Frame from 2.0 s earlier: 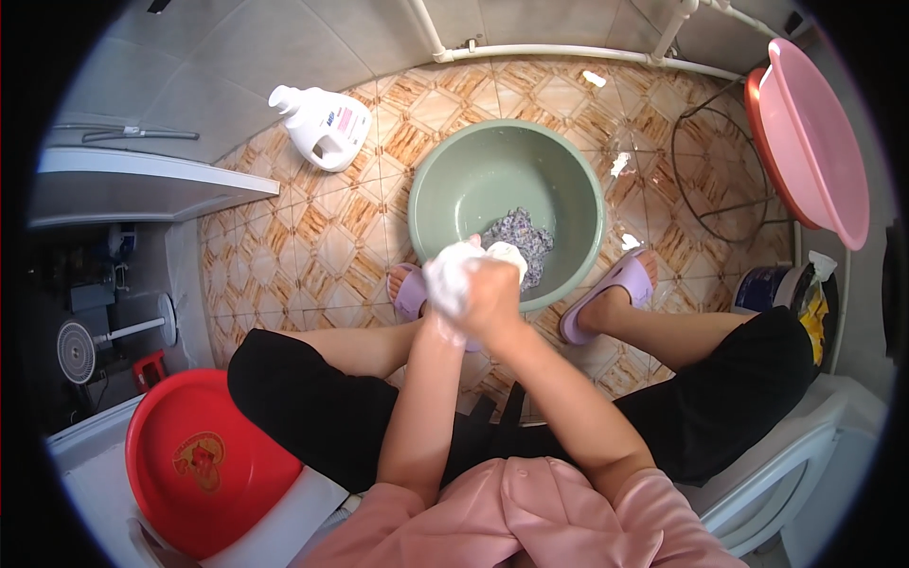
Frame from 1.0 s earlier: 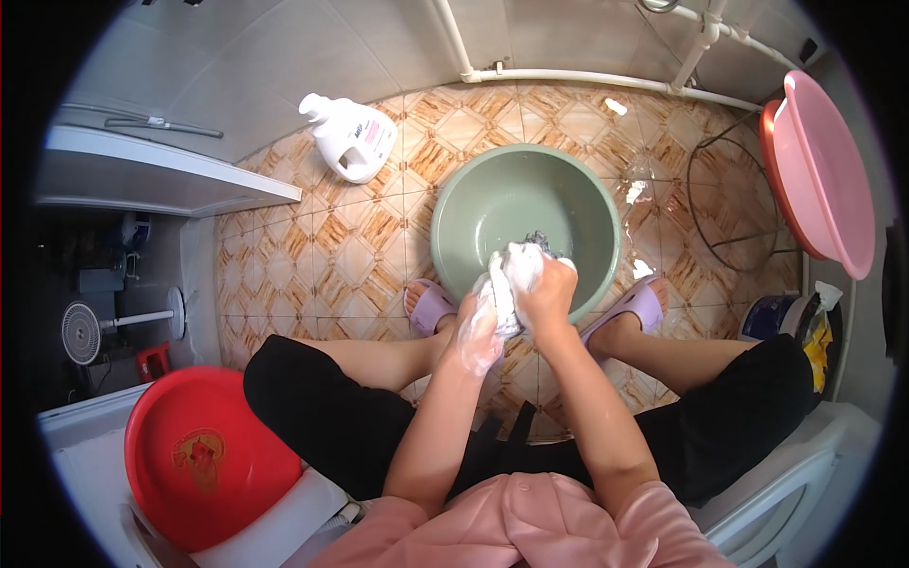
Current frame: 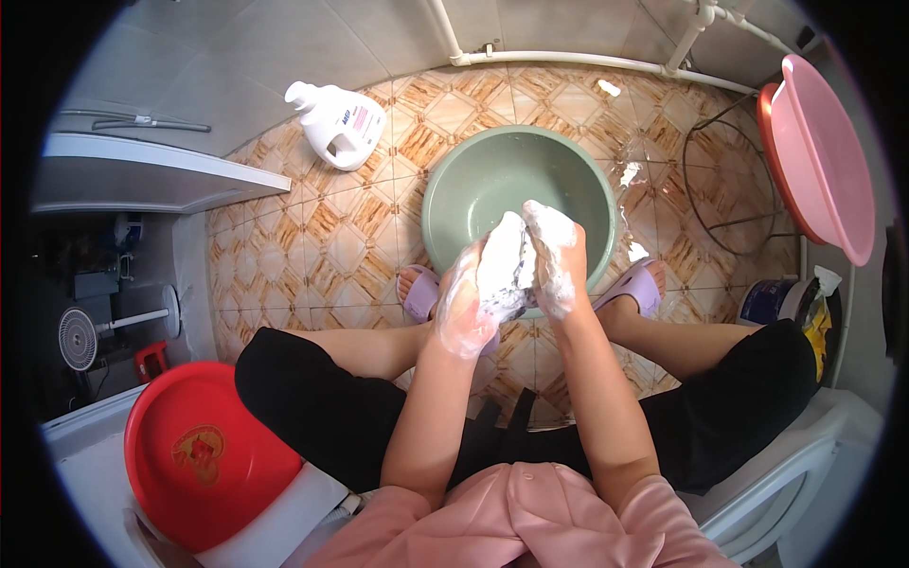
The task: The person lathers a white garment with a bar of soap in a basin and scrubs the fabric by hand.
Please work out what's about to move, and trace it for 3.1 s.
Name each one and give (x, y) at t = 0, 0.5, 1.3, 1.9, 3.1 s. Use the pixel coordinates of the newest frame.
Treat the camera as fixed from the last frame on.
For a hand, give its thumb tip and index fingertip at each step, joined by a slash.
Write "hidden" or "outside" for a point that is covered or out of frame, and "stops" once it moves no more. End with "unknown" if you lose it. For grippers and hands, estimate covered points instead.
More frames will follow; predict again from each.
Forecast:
left hand: (503, 256)/(513, 233) (478, 267)/(498, 239) (495, 270)/(501, 248) (463, 233)/(473, 224) (458, 274)/(483, 257)
right hand: (526, 210)/(519, 220) (456, 271)/(473, 272) (476, 243)/(490, 249) (522, 209)/(518, 226) (435, 279)/(461, 283)

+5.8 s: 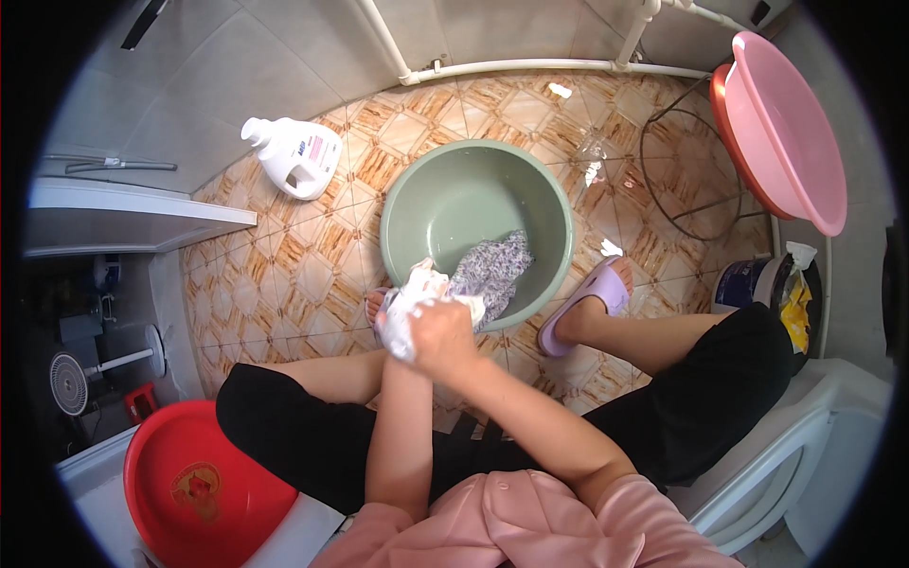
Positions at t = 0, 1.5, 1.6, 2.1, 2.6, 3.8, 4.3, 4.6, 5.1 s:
white and purple floral garment: (469, 281) (456, 280) (469, 264) (448, 273) (455, 286) (468, 267) (465, 278) (461, 280) (449, 274)
left hand: (420, 274)/(443, 258) (425, 272)/(445, 259) (423, 283)/(442, 271) (434, 278)/(436, 242) (428, 265)/(445, 249) (423, 270)/(448, 254) (427, 270)/(441, 259) (397, 277)/(437, 263) (419, 264)/(447, 246)
right hand: (413, 305)/(427, 305) (416, 294)/(432, 290) (418, 287)/(435, 286) (463, 230)/(462, 246) (435, 267)/(449, 263) (434, 278)/(449, 278) (404, 304)/(417, 296) (400, 303)/(411, 289) (416, 292)/(437, 290)

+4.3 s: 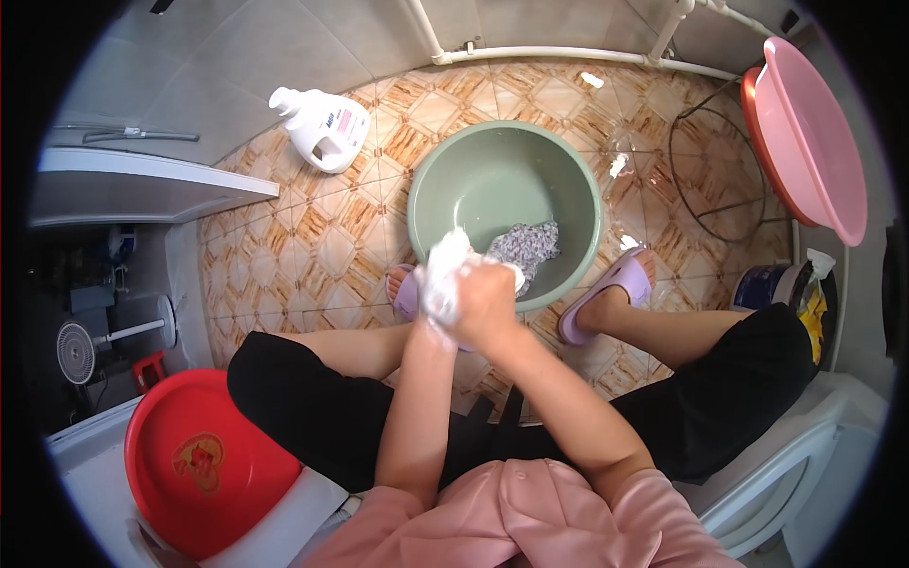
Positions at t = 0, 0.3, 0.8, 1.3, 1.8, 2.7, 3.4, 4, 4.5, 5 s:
white and purple floral garment: (497, 256) (495, 256) (482, 250) (487, 263) (486, 256) (487, 246) (493, 239) (460, 225) (481, 249) (497, 247)
left hand: (459, 245)/(473, 235) (429, 249)/(471, 237) (453, 237)/(482, 221) (460, 238)/(486, 224) (450, 229)/(479, 214) (417, 222)/(466, 206) (436, 233)/(467, 218) (386, 235)/(401, 224) (459, 240)/(478, 230) (436, 235)/(462, 234)
right hand: (435, 276)/(449, 269) (431, 274)/(444, 261) (448, 265)/(468, 264) (487, 230)/(502, 240) (514, 198)/(498, 210) (526, 185)/(508, 186) (448, 242)/(464, 227) (517, 230)/(513, 223) (495, 212)/(498, 184) (436, 267)/(453, 256)

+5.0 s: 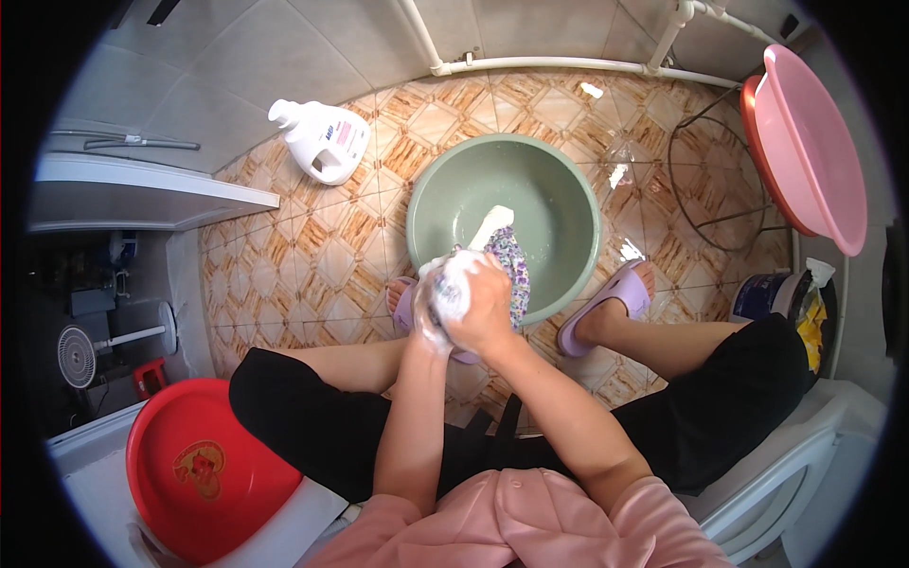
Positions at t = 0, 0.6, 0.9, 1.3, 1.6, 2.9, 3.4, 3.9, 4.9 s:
white and purple floral garment: (490, 263) (450, 293) (484, 269) (460, 244) (489, 247) (494, 248) (482, 271) (491, 304) (502, 249)
left hand: (430, 251)/(456, 249) (427, 249)/(469, 245) (456, 270)/(457, 236) (449, 259)/(423, 217) (447, 257)/(457, 253) (480, 272)/(461, 242) (435, 259)/(456, 246) (465, 259)/(491, 254) (446, 281)/(427, 258)
right hand: (429, 285)/(446, 274) (447, 271)/(459, 261) (515, 207)/(502, 219) (480, 257)/(489, 236) (478, 228)/(490, 236) (523, 200)/(514, 224) (432, 274)/(449, 279) (466, 243)/(476, 262) (559, 213)/(557, 205)

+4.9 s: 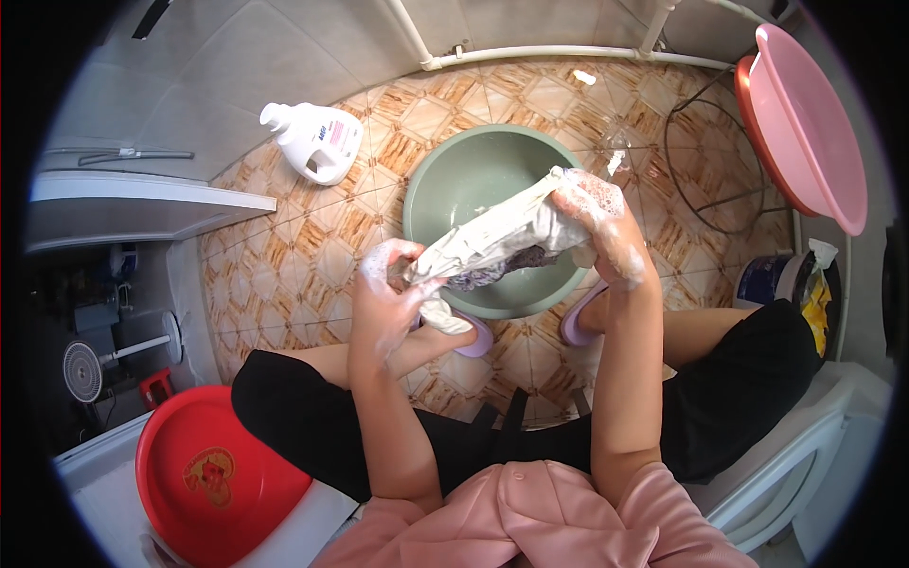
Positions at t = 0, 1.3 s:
white and purple floral garment: (494, 241) (508, 256)
left hand: (439, 277)/(419, 254) (452, 251)/(478, 230)
right hand: (549, 201)/(547, 194) (462, 234)/(469, 245)

